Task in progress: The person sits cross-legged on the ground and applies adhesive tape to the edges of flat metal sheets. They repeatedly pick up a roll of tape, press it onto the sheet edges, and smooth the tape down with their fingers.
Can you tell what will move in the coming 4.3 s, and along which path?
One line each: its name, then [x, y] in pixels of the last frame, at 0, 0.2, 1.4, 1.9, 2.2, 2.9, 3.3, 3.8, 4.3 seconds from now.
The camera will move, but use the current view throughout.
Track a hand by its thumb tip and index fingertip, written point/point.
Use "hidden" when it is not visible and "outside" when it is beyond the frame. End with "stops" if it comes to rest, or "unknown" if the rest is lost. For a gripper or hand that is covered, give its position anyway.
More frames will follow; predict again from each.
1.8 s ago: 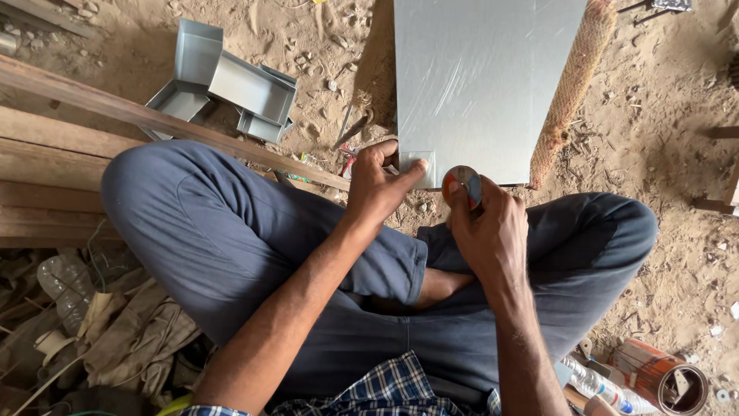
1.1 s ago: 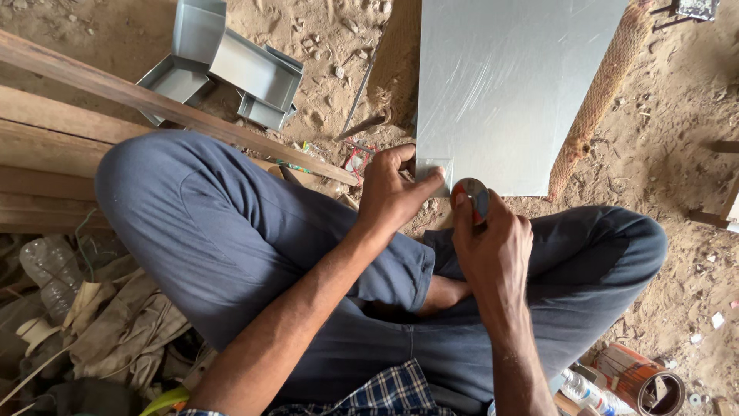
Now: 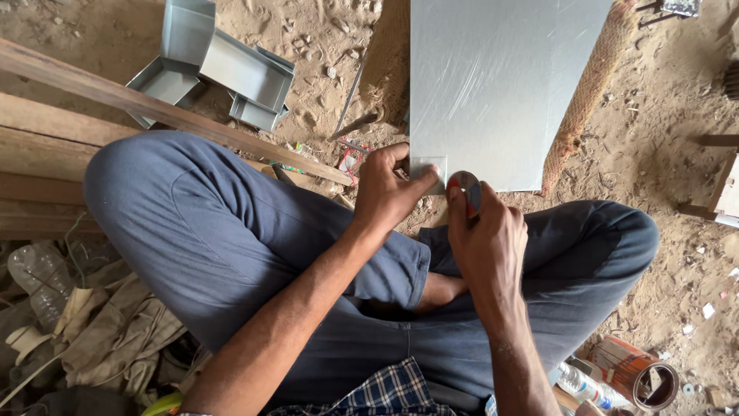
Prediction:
flat grey metal sheet: [497, 90] [496, 95] [469, 94] [467, 119] [467, 119] [470, 110] [464, 108] [472, 107] [472, 104]
orange and blue cutting disc: [464, 194] [462, 167] [448, 219] [441, 198] [431, 139] [398, 104] [402, 110] stops
small square metal piece: [428, 174] [426, 172] [383, 162] [371, 135] [372, 134] [372, 132] [366, 132] stops
left hand: [437, 169]/[432, 165] [436, 171]/[433, 164] [393, 152]/[369, 135] [384, 136]/[370, 114] [383, 135]/[367, 113] [384, 135]/[368, 116] [378, 134]/[351, 118] stops
right hand: [454, 182]/[466, 201] [452, 163]/[463, 186] [447, 216]/[460, 186] [434, 196]/[446, 204] [423, 139]/[428, 140] [389, 110]/[397, 112] [392, 111]/[402, 116] [395, 109]/[407, 119] [396, 110]/[409, 121]

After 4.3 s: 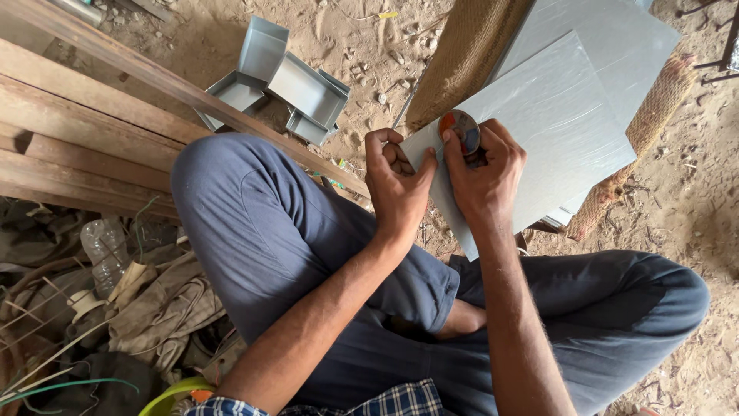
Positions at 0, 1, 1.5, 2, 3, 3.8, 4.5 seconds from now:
orange and blue cutting disc: [460, 134] [458, 133] [468, 130] [509, 138] [470, 143] [460, 141] [461, 152]
left hand: [430, 150]/[405, 140] [429, 151]/[415, 134] [428, 151]/[414, 136] [433, 157]/[418, 137] [435, 147]/[424, 127] [429, 144]/[416, 130] [430, 150]/[418, 134]
right hand: [450, 134]/[460, 146] [448, 133]/[459, 141] [457, 131]/[461, 141] [499, 139]/[493, 137] [461, 147]/[472, 164] [447, 130]/[458, 153] [450, 140]/[458, 144]

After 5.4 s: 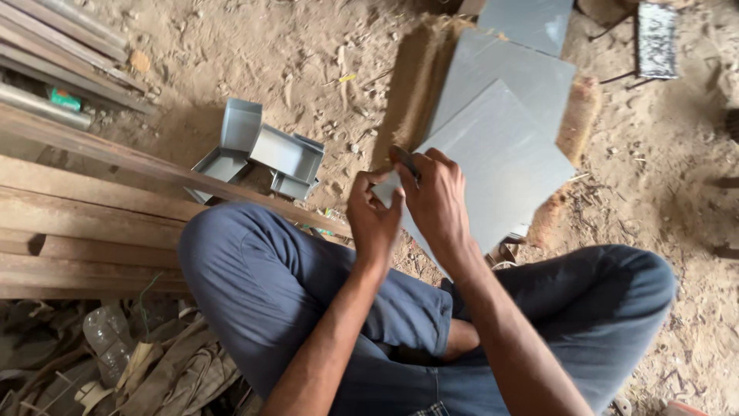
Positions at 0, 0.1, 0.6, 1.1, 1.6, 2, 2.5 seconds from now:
orange and blue cutting disc: [404, 162] [427, 167] [504, 231] [469, 223] [474, 208] [476, 205] [450, 267]
small square metal piece: [388, 191] [388, 189] [411, 190] hidden hidden hidden hidden
left hand: [402, 189]/[389, 173] [396, 188]/[383, 174] [407, 190]/[404, 182] [476, 221]/[465, 214] [479, 209]/[461, 207] [484, 210]/[465, 204] [469, 280]/[450, 266]
right hand: [402, 167]/[405, 162] [421, 176]/[428, 167] [514, 243]/[519, 223] [602, 307]/[616, 286] outside outside outside

